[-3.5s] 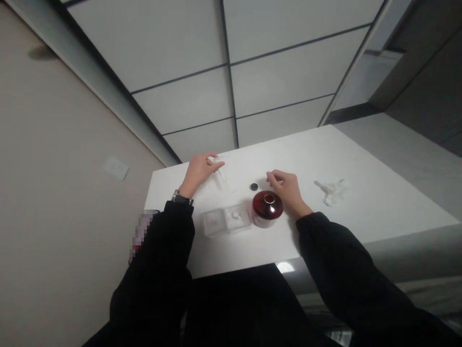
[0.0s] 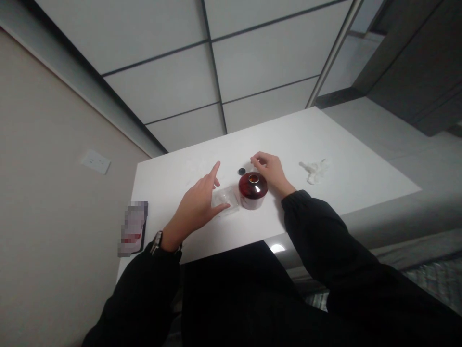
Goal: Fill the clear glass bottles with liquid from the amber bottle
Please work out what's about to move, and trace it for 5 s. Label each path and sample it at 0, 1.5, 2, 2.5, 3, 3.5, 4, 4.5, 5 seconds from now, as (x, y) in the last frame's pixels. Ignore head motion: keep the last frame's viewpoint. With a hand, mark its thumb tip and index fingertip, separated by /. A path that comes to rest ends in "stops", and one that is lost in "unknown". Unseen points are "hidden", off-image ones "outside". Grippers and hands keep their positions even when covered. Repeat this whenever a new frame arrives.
small black bottle cap: (242, 171) (234, 172) (239, 167) (266, 162) (251, 186) stops
clear square glass bottle: hidden (217, 199) (216, 200) (218, 202) (194, 213) (194, 213) (194, 213) (200, 212) (202, 210)
left hand: (223, 203)/(220, 163) (225, 202)/(223, 192) (226, 201)/(221, 194) (235, 207)/(222, 184) (256, 201)/(241, 167) (256, 200)/(246, 168) (251, 208)/(235, 158) (208, 219)/(204, 196) (207, 218)/(200, 204)
right hand: (250, 158)/(252, 166) (235, 179)/(229, 177) (239, 172)/(237, 168) (261, 165)/(261, 152) (249, 191)/(236, 181) (248, 192)/(254, 176) (247, 189)/(244, 176) (215, 231)/(205, 213) (216, 224)/(209, 210)

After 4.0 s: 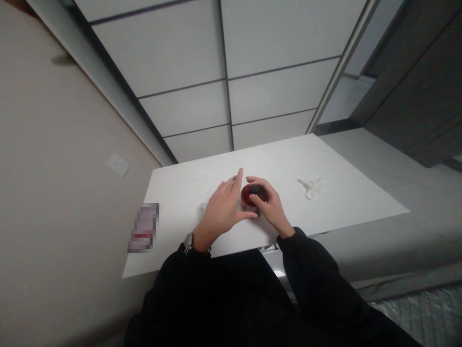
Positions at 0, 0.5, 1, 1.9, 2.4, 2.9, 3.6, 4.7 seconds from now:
white pump dispenser head: hidden (209, 208) (210, 207) (209, 207) (209, 207) (200, 195) (200, 176) (205, 175)
clear square glass bottle: (204, 209) (208, 212) (209, 211) (210, 210) (214, 209) stops
left hand: (254, 210)/(242, 167) (215, 219)/(212, 199) (214, 218)/(208, 205) (213, 217)/(208, 203) (210, 216)/(202, 193) (204, 199)/(194, 189) (203, 174)/(201, 171) (232, 211)/(233, 187)
right hand: (251, 192)/(249, 182) (220, 230)/(213, 213) (221, 224)/(215, 212) (218, 228)/(211, 217) (217, 227)/(209, 215) (219, 228)/(209, 217) (218, 231)/(209, 217) (236, 220)/(228, 200)

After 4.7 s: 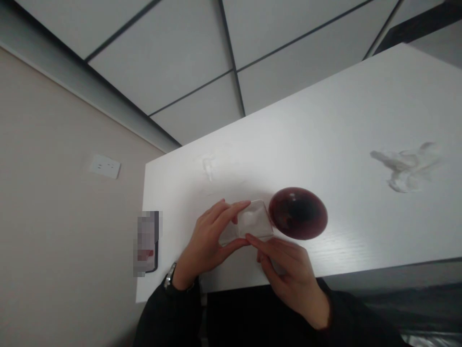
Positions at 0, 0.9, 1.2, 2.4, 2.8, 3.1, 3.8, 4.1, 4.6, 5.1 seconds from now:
small black bottle cap: (308, 209) (308, 209) (308, 209) (308, 209) (308, 209) (308, 209) (308, 209) (308, 209) (303, 216) (298, 204)
white pump dispenser head: (250, 216) (248, 217) (249, 219) (226, 214) (213, 192) (219, 159) (221, 167) stops
left hand: (253, 240)/(250, 199) (253, 237)/(242, 188) (250, 239)/(239, 188) (232, 218)/(236, 203) (216, 199)/(209, 174) (221, 152)/(220, 145) (249, 253)/(236, 202) (247, 232)/(236, 197) (306, 219)/(336, 197) (316, 207)/(322, 187)
right hand: (262, 250)/(244, 229) (261, 250)/(242, 229) (261, 250)/(243, 230) (261, 251)/(243, 235) (262, 251)/(242, 235) (261, 251)/(243, 234) (262, 263)/(245, 250) (294, 239)/(337, 208) (273, 221)/(286, 183) (273, 222)/(285, 184)

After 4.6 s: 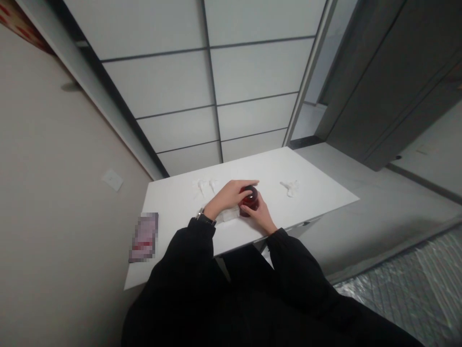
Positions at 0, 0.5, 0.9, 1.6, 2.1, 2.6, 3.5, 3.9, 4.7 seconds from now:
amber bottle: (248, 202) (248, 201) (248, 201) (247, 200) (248, 199) (256, 214) (237, 225) stops
small black bottle cap: (250, 191) (249, 188) (251, 189) (238, 181) (241, 184) stops
clear square glass bottle: (222, 216) (222, 216) (222, 216) (222, 216) (222, 216) (222, 216) (206, 222) (210, 218) (210, 215)
left hand: (251, 191)/(260, 183) (255, 188)/(256, 180) (245, 192)/(257, 183) (241, 187)/(243, 183) (241, 187)/(246, 183) (215, 215)/(200, 191) (213, 234)/(199, 209) (215, 232)/(205, 203) (214, 227)/(214, 199)
right hand: (240, 205)/(247, 188) (240, 205)/(246, 188) (241, 206)/(247, 188) (240, 207)/(247, 190) (240, 206)/(247, 189) (247, 224)/(253, 204) (232, 241)/(231, 212) (232, 242)/(230, 208) (231, 242)/(233, 204)

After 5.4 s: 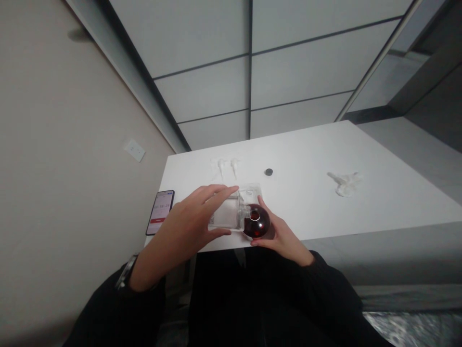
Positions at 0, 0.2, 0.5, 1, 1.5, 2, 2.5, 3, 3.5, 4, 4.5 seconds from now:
clear square glass bottle: (226, 213) (227, 213) (226, 213) (226, 213) (228, 211) (228, 210) (229, 211) (230, 211) (233, 212) (235, 212) (238, 213)
left hand: (228, 228)/(237, 190) (228, 228)/(239, 190) (227, 227)/(239, 190) (226, 225)/(239, 190) (225, 221)/(240, 188) (222, 223)/(240, 188) (223, 219)/(242, 190) (224, 221)/(238, 195) (228, 221)/(239, 198) (231, 223)/(246, 198) (234, 222)/(249, 199)

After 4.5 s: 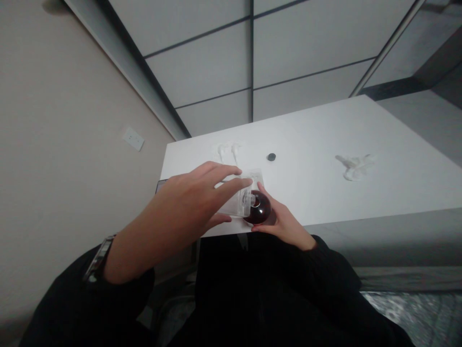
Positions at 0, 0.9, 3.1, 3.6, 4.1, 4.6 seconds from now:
amber bottle: (258, 207) (260, 208) hidden (271, 214) (271, 214) (255, 207)
clear square glass bottle: (235, 199) (241, 198) (259, 191) (267, 198) (265, 197) (227, 194)
left hand: (231, 208)/(247, 184) (233, 205)/(254, 184) (266, 219)/(270, 209) (273, 212)/(297, 190) (273, 220)/(298, 183) (237, 225)/(218, 166)

